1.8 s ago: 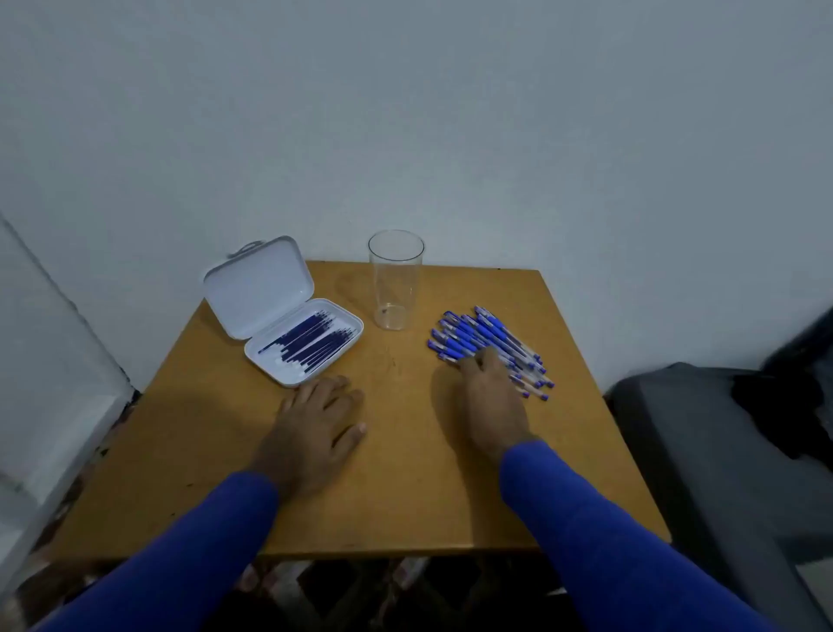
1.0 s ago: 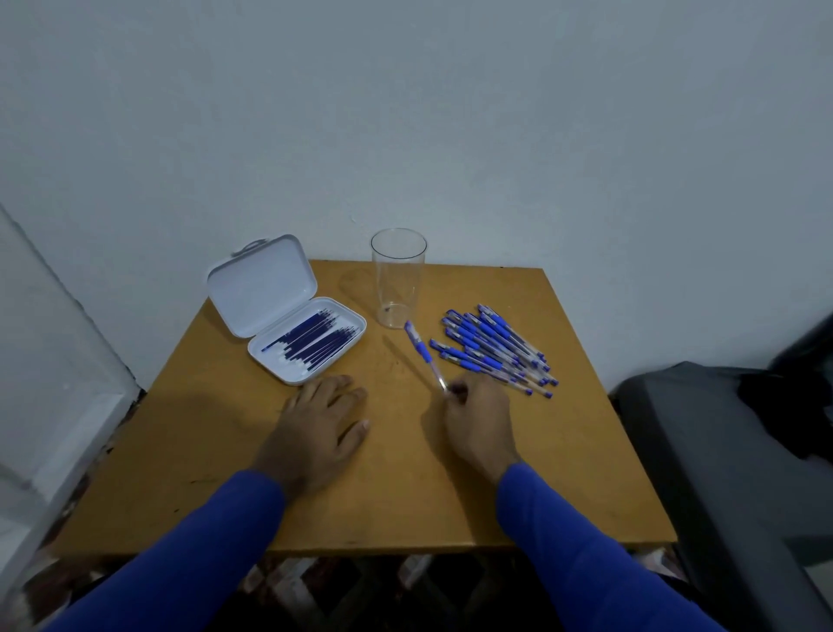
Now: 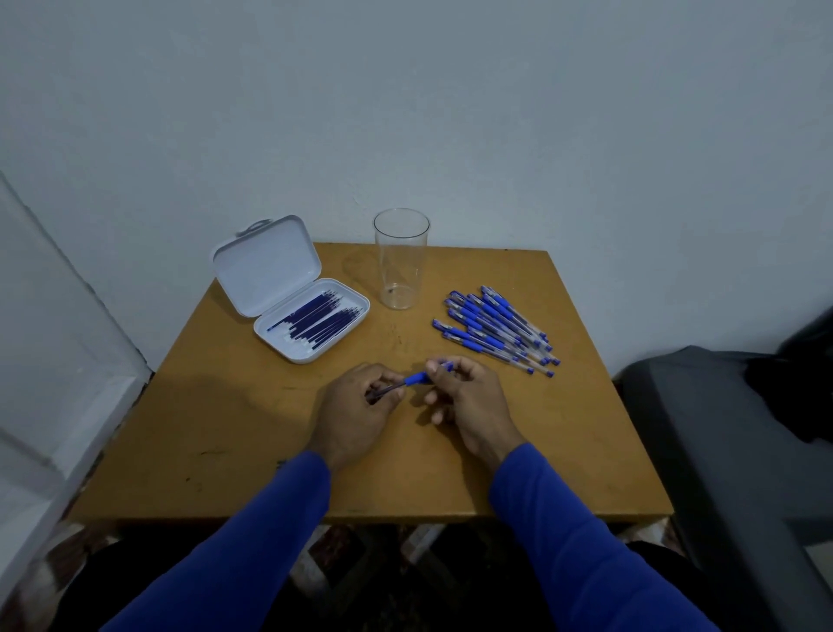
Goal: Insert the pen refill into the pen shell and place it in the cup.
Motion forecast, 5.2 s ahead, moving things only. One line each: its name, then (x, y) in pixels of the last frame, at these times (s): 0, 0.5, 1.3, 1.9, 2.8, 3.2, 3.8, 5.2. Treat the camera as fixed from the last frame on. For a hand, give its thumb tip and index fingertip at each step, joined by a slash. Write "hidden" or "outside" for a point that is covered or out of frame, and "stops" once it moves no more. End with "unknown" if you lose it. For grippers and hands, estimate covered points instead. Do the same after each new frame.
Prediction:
clear and blue pen cap: (442, 369) (436, 376) (441, 379) (451, 378) (421, 389) stops
left hand: (402, 392)/(404, 383) (405, 394)/(410, 377) (406, 393)/(420, 375) (403, 392)/(417, 377) (398, 392)/(403, 369) stops
right hand: (428, 366)/(426, 367) (427, 375)/(420, 374) (430, 376)/(422, 377) (441, 370)/(433, 373) (438, 354)/(434, 377) (416, 371)/(419, 391) (420, 385)/(415, 374) (441, 369)/(435, 368)

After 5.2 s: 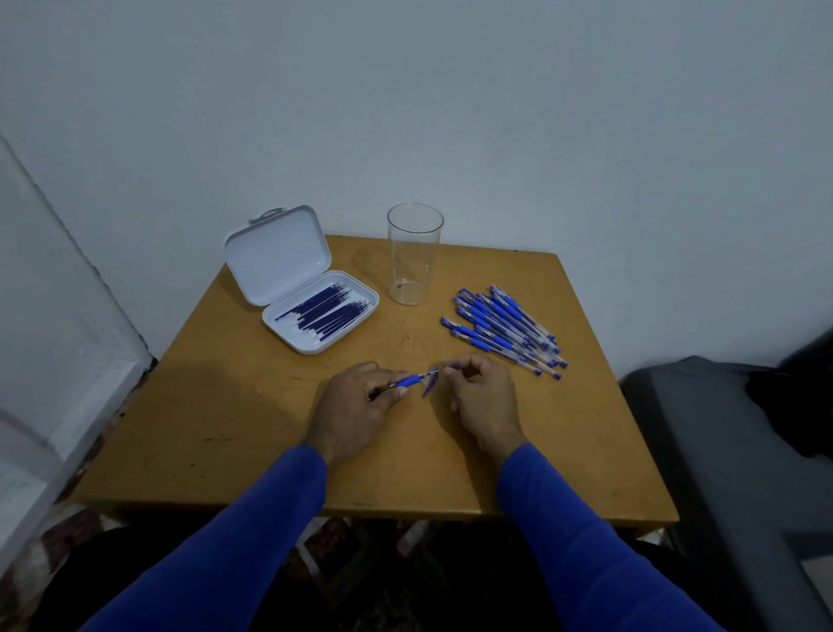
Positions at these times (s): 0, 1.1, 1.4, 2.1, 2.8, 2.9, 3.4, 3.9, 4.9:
clear pen with blue grip: (398, 384) (397, 381) (394, 379) (393, 380) (395, 382) (394, 381) (394, 381) (368, 362) (266, 343)
small metal pen tip cone: (448, 371) hidden hidden hidden (441, 388) (441, 388) (441, 388) hidden hidden
blue ink refill: (431, 373) (426, 368) (422, 368) (442, 361) (502, 400) (499, 400) (498, 396) (496, 388) (493, 371)
left hand: (403, 385)/(410, 366) (402, 383)/(408, 363) (400, 381)/(405, 361) (401, 381)/(409, 361) (403, 381)/(408, 362) (402, 381)/(407, 363) (403, 381)/(406, 363) (376, 361)/(380, 340) (276, 340)/(274, 328)
right hand: (450, 366)/(444, 365) (430, 368)/(421, 372) (440, 358)/(433, 360) (455, 347)/(446, 348) (490, 391)/(495, 390) (489, 392)/(494, 391) (493, 391)/(495, 389) (435, 357)/(439, 352) (329, 316)/(320, 316)

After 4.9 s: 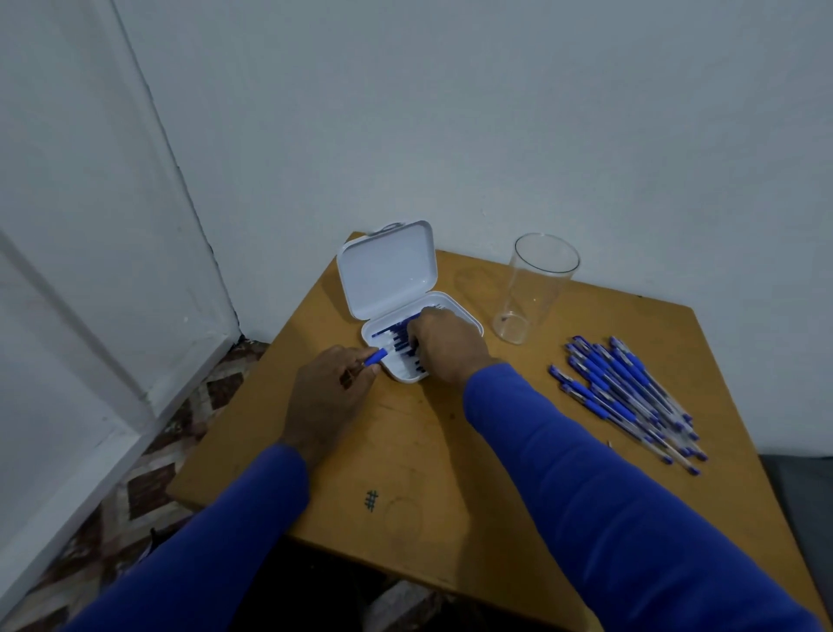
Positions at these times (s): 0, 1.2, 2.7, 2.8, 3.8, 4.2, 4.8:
clear pen with blue grip: (363, 364) (468, 413) (479, 432) (478, 431) (479, 431) (484, 433) (488, 438)
blue ink refill: (414, 345) (553, 363) (577, 406) (576, 405) (488, 428) (491, 433) (496, 436)
left hand: (374, 364)/(373, 349) (479, 415)/(484, 394) (489, 436)/(496, 414) (487, 436)/(497, 414) (488, 436)/(493, 412) (492, 439)/(498, 414) (500, 442)/(504, 418)
right hand: (427, 343)/(418, 341) (541, 370)/(525, 378) (552, 409)/(541, 404) (546, 411)/(539, 408) (560, 408)/(549, 416) (561, 439)/(555, 427) (561, 430)/(553, 420)

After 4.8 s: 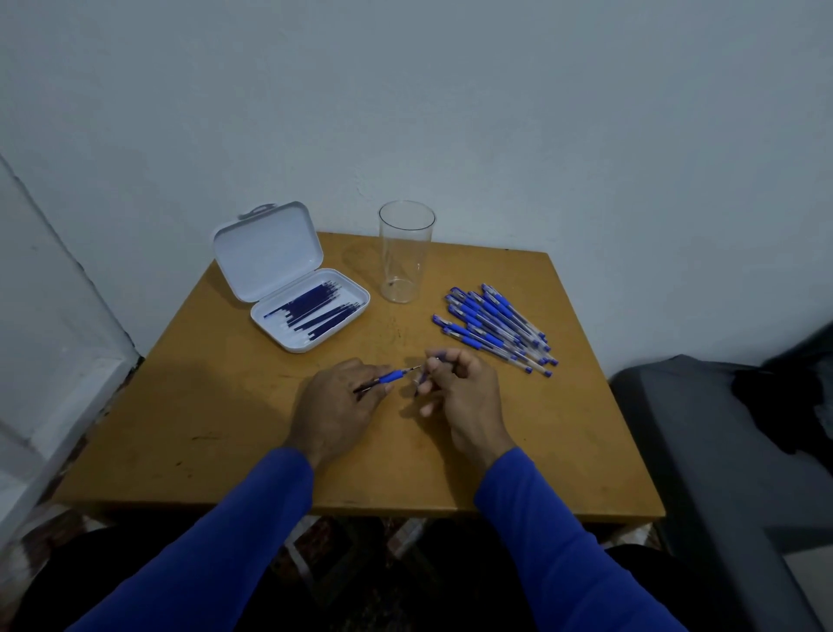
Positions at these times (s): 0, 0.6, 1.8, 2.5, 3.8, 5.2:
clear and blue pen cap: (420, 379) hidden hidden (419, 380) (437, 360) (427, 367)
small metal pen tip cone: (428, 362) (413, 375) (411, 371) (410, 366) (412, 369) hidden
right hand: (434, 359)/(428, 352) (418, 369)/(411, 366) (413, 363)/(409, 373) (426, 362)/(421, 345) (428, 357)/(436, 352) (413, 368)/(423, 361)

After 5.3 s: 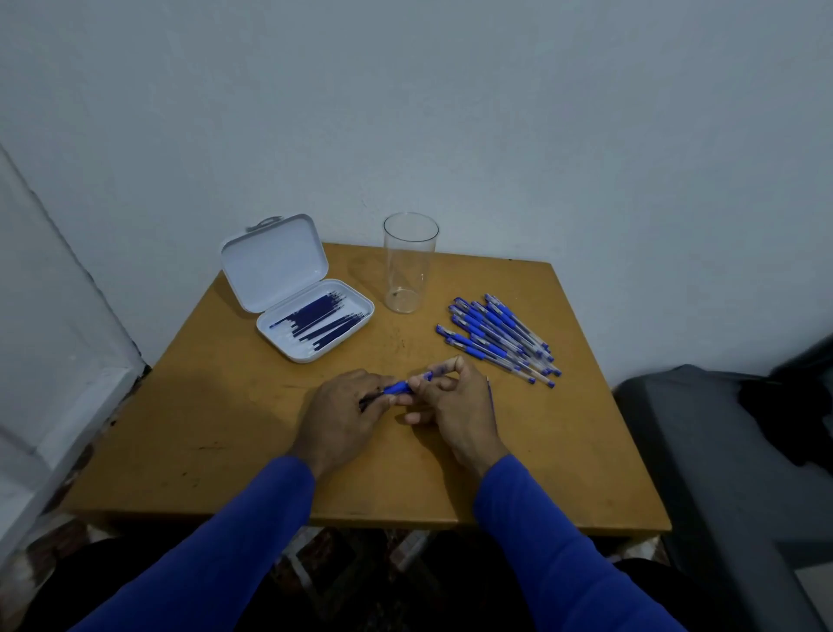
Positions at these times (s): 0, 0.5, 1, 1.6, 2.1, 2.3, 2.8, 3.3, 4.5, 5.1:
clear pen with blue grip: (387, 391) (435, 284) (422, 193) (399, 271) (410, 268) stops
clear and blue pen cap: (432, 375) (451, 243) (434, 157) (427, 204) (422, 237) stops
clear pen with blue grip: (491, 361) (491, 361) (491, 361) (491, 361) (491, 361) (491, 361) (479, 355) (478, 357) (385, 395) (387, 398)
clear and blue pen cap: (454, 344) (454, 344) (454, 344) (454, 344) (454, 344) (454, 344) (454, 344) (454, 344) (407, 375) (416, 377)
left hand: (392, 394)/(398, 376) (416, 361)/(417, 339) (424, 351)/(422, 329) (425, 349)/(422, 329) (426, 352)/(424, 332) (429, 355)/(428, 335) (439, 362)/(435, 341) (439, 361)/(434, 340) (393, 398)/(398, 382) (391, 400)/(398, 386)
right hand: (417, 377)/(429, 368) (444, 246)/(448, 233) (433, 163)/(433, 150) (408, 232)/(407, 227) (424, 217)/(424, 216) (456, 240)/(455, 244) (478, 353)/(475, 350) (479, 355)/(478, 347) (398, 375)/(397, 377) (409, 375)/(404, 379)

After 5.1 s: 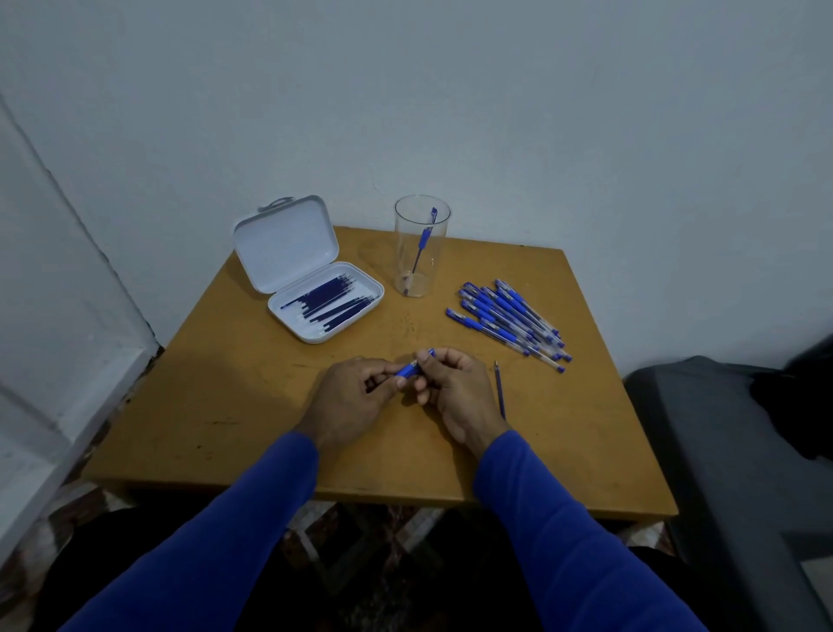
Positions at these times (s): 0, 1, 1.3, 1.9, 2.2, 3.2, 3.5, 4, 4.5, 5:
clear and blue pen cap: (426, 357) (432, 358) (436, 355) (420, 375) hidden hidden hidden hidden (423, 377) (423, 377)
right hand: (419, 355)/(414, 359) (430, 352)/(419, 355) (434, 348)/(423, 351) (419, 361)/(425, 350) (429, 341)/(419, 373) (415, 355)/(417, 371) (418, 358)/(418, 360) (418, 356)/(418, 368) (442, 365)/(430, 358) (436, 367)/(430, 355)

